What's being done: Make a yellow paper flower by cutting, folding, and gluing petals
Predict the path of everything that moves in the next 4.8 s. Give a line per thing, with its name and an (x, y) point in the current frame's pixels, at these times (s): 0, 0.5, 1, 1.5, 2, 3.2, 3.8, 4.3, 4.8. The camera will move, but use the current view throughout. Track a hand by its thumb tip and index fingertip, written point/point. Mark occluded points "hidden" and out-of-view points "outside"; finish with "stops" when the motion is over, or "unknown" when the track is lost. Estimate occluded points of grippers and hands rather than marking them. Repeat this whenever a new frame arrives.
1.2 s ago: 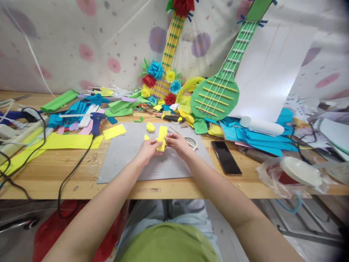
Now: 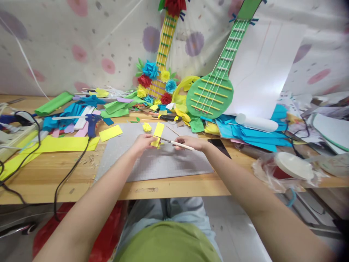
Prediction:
folded yellow paper piece: (158, 134) (160, 136) (166, 134) (155, 133) (148, 134) (159, 142) (162, 138) stops
white-handled scissors: (174, 143) (175, 141) (182, 139) (181, 144) (192, 143) stops
left hand: (159, 139)/(159, 139) (162, 139)/(162, 140) (166, 139)/(167, 138) (158, 133)/(159, 132) (149, 132)/(149, 133) (160, 142)/(161, 141) (160, 135)/(164, 135) (162, 133)/(164, 136) (163, 134)/(164, 136)
right hand: (174, 150)/(175, 148) (174, 147)/(176, 146) (178, 144)/(183, 145) (182, 150)/(185, 145) (179, 139)/(179, 136) (164, 139)/(160, 142) (167, 140)/(163, 141) (168, 140)/(163, 138) (164, 135)/(167, 137)

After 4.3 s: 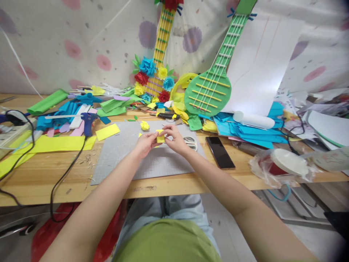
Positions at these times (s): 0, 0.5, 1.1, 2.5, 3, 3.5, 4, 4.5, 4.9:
right hand: (166, 139)/(161, 137) (161, 133)/(165, 135) (160, 132)/(162, 131) (162, 131)/(161, 131) (159, 134)/(162, 133) (161, 135)/(161, 133) (160, 135)/(160, 134) (160, 135)/(159, 133) (158, 137)/(160, 132)

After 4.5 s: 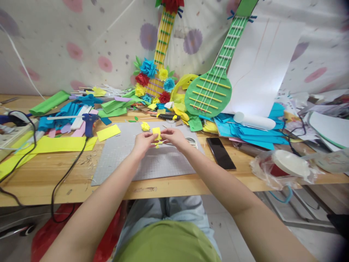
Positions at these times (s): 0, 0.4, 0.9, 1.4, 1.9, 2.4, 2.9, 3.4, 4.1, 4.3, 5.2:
folded yellow paper piece: (156, 133) (157, 133) (155, 135) (159, 133) (157, 136) (157, 135) (152, 131) (151, 130) (154, 125) stops
white-handled scissors: (191, 142) (191, 142) (191, 142) (191, 142) (191, 142) (191, 142) (180, 144) (182, 139) (169, 138) stops
left hand: (161, 134)/(157, 136) (161, 136)/(156, 139) (155, 130)/(153, 136) (161, 136)/(158, 142) (162, 140)/(159, 141) (159, 138)/(156, 140) (154, 133)/(153, 134) (152, 129)/(152, 130) (156, 126)/(154, 127) (158, 127)/(156, 128) (156, 130)/(155, 131)
right hand: (161, 136)/(160, 134) (159, 138)/(161, 132) (157, 140)/(160, 134) (161, 138)/(165, 133) (160, 141)/(163, 135) (160, 139)/(163, 135) (188, 145)/(186, 138) (183, 145)/(184, 142) (164, 139)/(164, 148) (164, 139)/(164, 147) (164, 140)/(167, 148)

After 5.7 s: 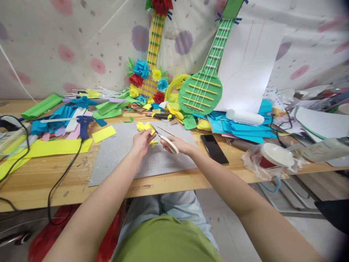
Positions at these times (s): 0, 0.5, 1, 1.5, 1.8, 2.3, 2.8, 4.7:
folded yellow paper piece: (150, 129) (151, 130) (149, 132) (152, 134) (152, 134) (151, 138) (153, 133) (145, 127)
left hand: (152, 130)/(151, 131) (153, 131)/(151, 132) (152, 132)/(150, 133) (154, 136)/(155, 134) (154, 136)/(155, 134) (153, 138)/(154, 136) (156, 134)/(155, 133) (146, 128)/(144, 129)
right hand: (160, 141)/(165, 148) (162, 143)/(167, 148) (163, 144)/(168, 148) (166, 146)/(173, 149) (166, 145)/(173, 149) (163, 147)/(171, 150) (160, 133)/(162, 137) unknown

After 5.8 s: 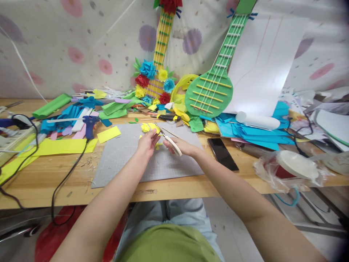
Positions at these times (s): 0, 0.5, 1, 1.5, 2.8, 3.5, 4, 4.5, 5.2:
folded yellow paper piece: (154, 129) (153, 129) (154, 131) (156, 134) (158, 137) (152, 135) (159, 141) stops
white-handled scissors: (169, 140) (168, 142) (169, 144) (172, 144) (173, 145) (179, 136) (169, 143) stops
left hand: (156, 130)/(155, 129) (155, 132)/(153, 132) (155, 133)/(153, 133) (156, 135)/(155, 135) (159, 138)/(159, 137) (153, 136)/(150, 136) (160, 139)/(156, 140) stops
right hand: (163, 143)/(170, 150) (162, 147)/(168, 150) (164, 150)/(170, 152) (167, 151)/(175, 153) (169, 150)/(176, 152) (177, 141)/(184, 141) (165, 151)/(171, 146) (165, 150)/(171, 144) (167, 149)/(175, 146)

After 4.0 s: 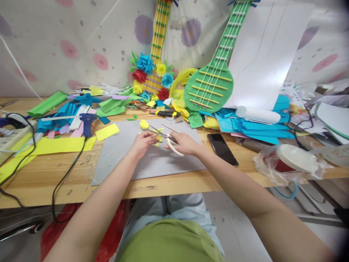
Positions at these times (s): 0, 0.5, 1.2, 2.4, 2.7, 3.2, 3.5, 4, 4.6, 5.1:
folded yellow paper piece: (158, 138) (158, 136) (159, 136) (163, 130) (167, 129) (172, 130) stops
white-handled scissors: (168, 140) (167, 140) (169, 140) (195, 135) stops
yellow paper scraps: (158, 144) (158, 144) (158, 144) (158, 144) (161, 142) (167, 139) (157, 148) (96, 152) stops
left hand: (158, 136)/(155, 137) (158, 135)/(154, 135) (159, 137)/(156, 136) (165, 131)/(162, 133) (165, 131)/(162, 130) (167, 141)/(168, 134) (152, 153)/(160, 149) (123, 152)/(129, 144) (119, 141)/(119, 139) (122, 137)/(123, 126)
right hand: (164, 147)/(170, 142) (164, 146)/(170, 141) (166, 146)/(174, 143) (163, 134)/(167, 129) (168, 132)/(172, 129) (173, 133)/(178, 130) stops

